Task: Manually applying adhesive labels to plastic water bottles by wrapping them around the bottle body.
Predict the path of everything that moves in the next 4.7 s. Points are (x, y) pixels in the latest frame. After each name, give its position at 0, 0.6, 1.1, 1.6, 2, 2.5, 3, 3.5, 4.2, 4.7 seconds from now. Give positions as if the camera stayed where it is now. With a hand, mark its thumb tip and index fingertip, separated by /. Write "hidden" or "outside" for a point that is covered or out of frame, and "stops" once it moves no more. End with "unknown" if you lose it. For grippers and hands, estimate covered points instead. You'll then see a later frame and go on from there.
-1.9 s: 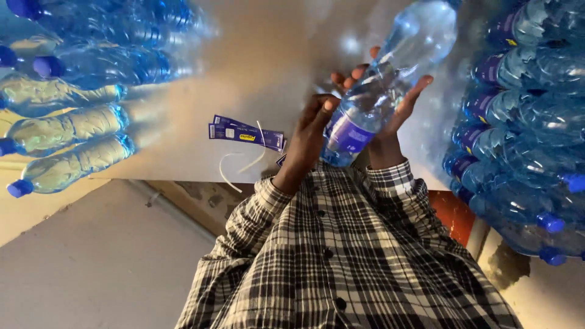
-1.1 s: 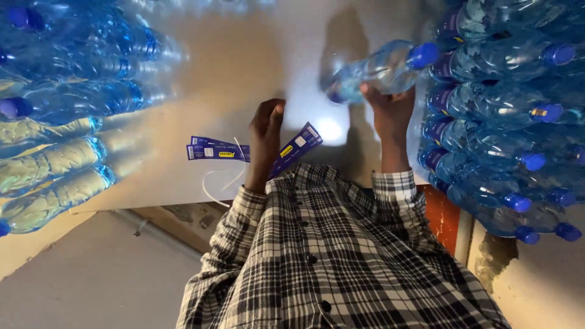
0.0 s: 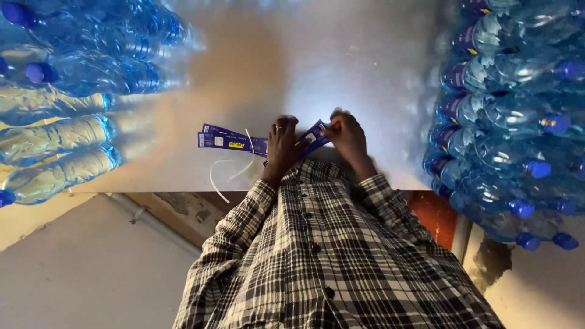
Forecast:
blue plastic water bottle: outside outside outside outside outside outside outside outside (251, 17) (279, 83)
purple adhesive label: (309, 140) (320, 149) (330, 138) (365, 114) (288, 179) (177, 173) (68, 170) (351, 57) (339, 108) (284, 106)
left hand: (311, 142)/(297, 120) (336, 113)/(334, 100) (337, 113)/(329, 95) (229, 160)/(226, 160) (298, 151)/(294, 141) (169, 160)/(166, 153) (199, 160)/(164, 163) (293, 33)/(260, 4) (263, 24)/(239, 8) (287, 103)/(279, 98)
right hand: (319, 131)/(330, 122) (348, 112)/(341, 113) (330, 108)/(330, 114) (399, 86)/(403, 89) (309, 140)/(304, 137) (331, 89)/(327, 98) (252, 162)/(241, 150) (374, 95)/(386, 86) (375, 105)/(381, 98) (319, 101)/(322, 95)

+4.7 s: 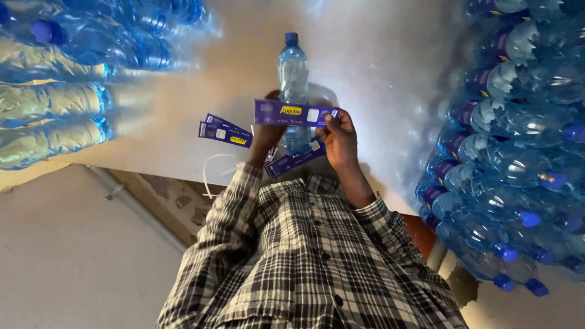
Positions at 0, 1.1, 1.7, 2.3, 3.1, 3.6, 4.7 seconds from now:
blue plastic water bottle: (293, 90) (299, 90) (302, 92) (280, 84) (297, 93) (348, 102) (509, 28)
purple adhesive label: (295, 113) (295, 135) (295, 128) (281, 117) (291, 132) (319, 145) (462, 35)
left hand: (295, 108)/(288, 102) (287, 115)/(282, 115) (284, 116)/(284, 124) (269, 105)/(272, 107) (276, 126)/(275, 124) (300, 121)/(308, 119) (308, 139)/(303, 129)
right hand: (327, 113)/(331, 107) (332, 126)/(331, 132) (331, 116)/(330, 120) (304, 100)/(301, 103) (301, 76)/(294, 71) (370, 105)/(347, 83) (380, 93)/(388, 89)

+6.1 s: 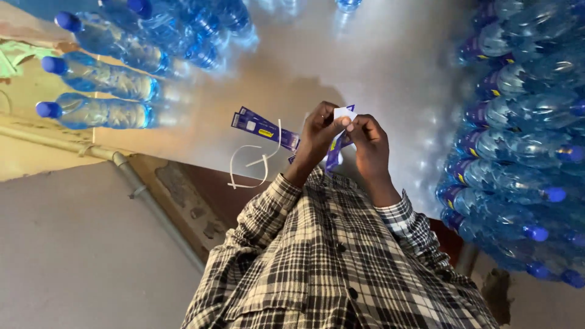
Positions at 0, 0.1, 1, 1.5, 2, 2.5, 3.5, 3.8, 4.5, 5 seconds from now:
blue plastic water bottle: (348, 5) (348, 5) (348, 5) (348, 5) (348, 5) (347, 0) (319, 61) (319, 61) (319, 61) (315, 73)
purple adhesive label: (338, 137) (349, 118) (305, 130) (158, 117) (290, 67) (384, 100) (314, 92) (309, 104) (312, 91) (308, 83)
white backing paper: (342, 115) (323, 115) hidden hidden hidden hidden hidden hidden hidden hidden
left hand: (342, 117)/(336, 114) (323, 117)/(319, 116) (329, 133)/(327, 130) (125, 135)/(127, 118) (323, 117)/(307, 90) (352, 15)/outside (303, 94)/(296, 87) (291, 106)/(289, 105) (295, 97)/(295, 100) (295, 111)/(296, 114)
right hand: (350, 120)/(350, 129) (359, 119)/(359, 126) (335, 131)/(333, 124) (291, 144)/(290, 145) (323, 103)/(327, 96) (414, 124)/(414, 121) (347, 98)/(343, 105) (347, 104)/(345, 113) (355, 99)/(350, 107) (330, 107)/(329, 112)

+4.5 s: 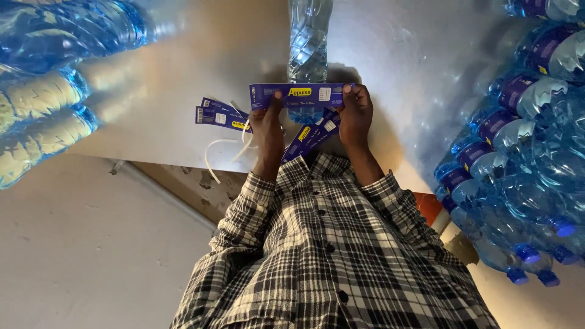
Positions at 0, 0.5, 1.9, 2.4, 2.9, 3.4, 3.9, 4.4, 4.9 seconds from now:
blue plastic water bottle: (309, 48) (303, 60) (381, 66) (418, 118) (494, 50) (538, 50) stops
purple adhesive label: (302, 94) (300, 40) (369, 120) (373, 134) (449, 62) (480, 59) stops
purple adhesive label: (309, 136) (309, 136) (309, 136) (309, 136) (309, 136) (311, 138) (337, 129) (349, 113) (387, 87)
purple adhesive label: hidden hidden hidden (334, 120) (317, 126) (312, 119) stops
white backing paper: hidden hidden hidden hidden hidden hidden hidden (351, 100) (250, 141)
left hand: (283, 89)/(284, 91) (284, 100)/(286, 103) (309, 94)/(321, 95) (306, 97)/(305, 91) (296, 116)/(286, 103) (299, 114)/(291, 104) (352, 108)/(355, 99) (359, 112)/(352, 99) (240, 151)/(232, 148)
right hand: (348, 86)/(343, 94) (321, 94)/(321, 99) (404, 46)/(339, 28) (388, 119)/(405, 102) (470, 44)/(514, 52) (328, 122)/(334, 118) (369, 111)/(363, 108) (351, 108)/(349, 111) (419, 89)/(419, 94)

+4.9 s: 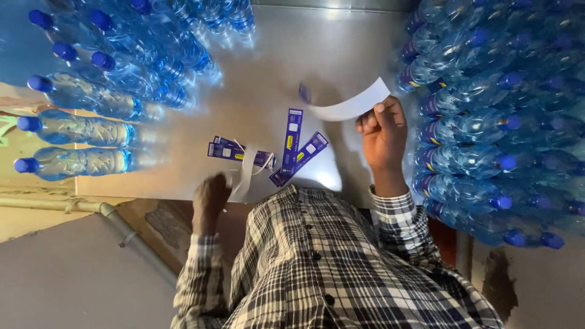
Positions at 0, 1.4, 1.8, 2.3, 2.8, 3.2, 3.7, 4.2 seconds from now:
blue plastic water bottle: hidden hidden hidden (186, 43) (260, 74) (266, 80) stops
purple adhesive label: (346, 106) (84, 129) (275, 82) (343, 128) (296, 114) (266, 105) (270, 123) (277, 128)
left hand: (235, 186)/(228, 183) (169, 178)/(161, 175) (272, 124)/(238, 101) (199, 37)/(152, 43) (279, 86)/(258, 85) (291, 136)/(266, 111) (262, 120)/(262, 121) (270, 127)/(266, 122)
right hand: (374, 107)/(376, 110) (247, 183)/(235, 160) (304, 117)/(312, 112) (362, 134)/(360, 130) (327, 120)/(329, 118) (309, 105)/(306, 104) (304, 121)/(305, 120) (313, 121)/(311, 124)

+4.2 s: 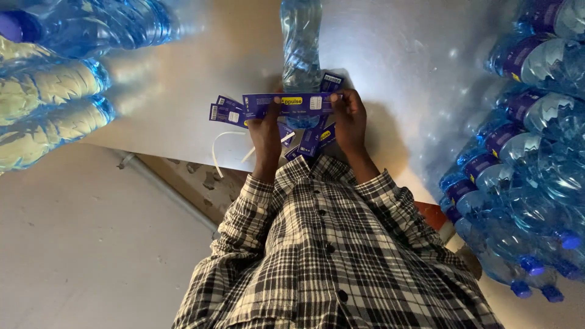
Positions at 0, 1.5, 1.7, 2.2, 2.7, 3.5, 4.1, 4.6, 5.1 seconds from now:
blue plastic water bottle: (301, 55) (284, 60) (285, 65) (302, 74) (341, 79) (426, 130) (477, 80) (482, 96) (482, 96)
purple adhesive label: (292, 103) (281, 102) (288, 104) (298, 102) (325, 136) (384, 127) (433, 88) (435, 97) (435, 97)
purple adhesive label: (232, 116) (232, 116) (232, 116) (232, 116) (232, 116) (232, 116) (244, 124) (245, 130) (273, 136)
left hand: (282, 95)/(276, 87) (281, 104)/(279, 103) (283, 107)/(283, 103) (281, 96)/(281, 101) (298, 107)/(308, 102) (266, 99)/(265, 97) (222, 112)/(205, 110) (221, 111)/(216, 121) (268, 113)/(273, 105)
right hand: (332, 93)/(329, 95) (310, 86)/(304, 92) (303, 90)/(302, 93) (277, 49)/(286, 49) (374, 60)/(324, 53) (403, 127)/(429, 116) (455, 85)/(486, 92) (280, 131)/(283, 111) (271, 118)/(281, 108)

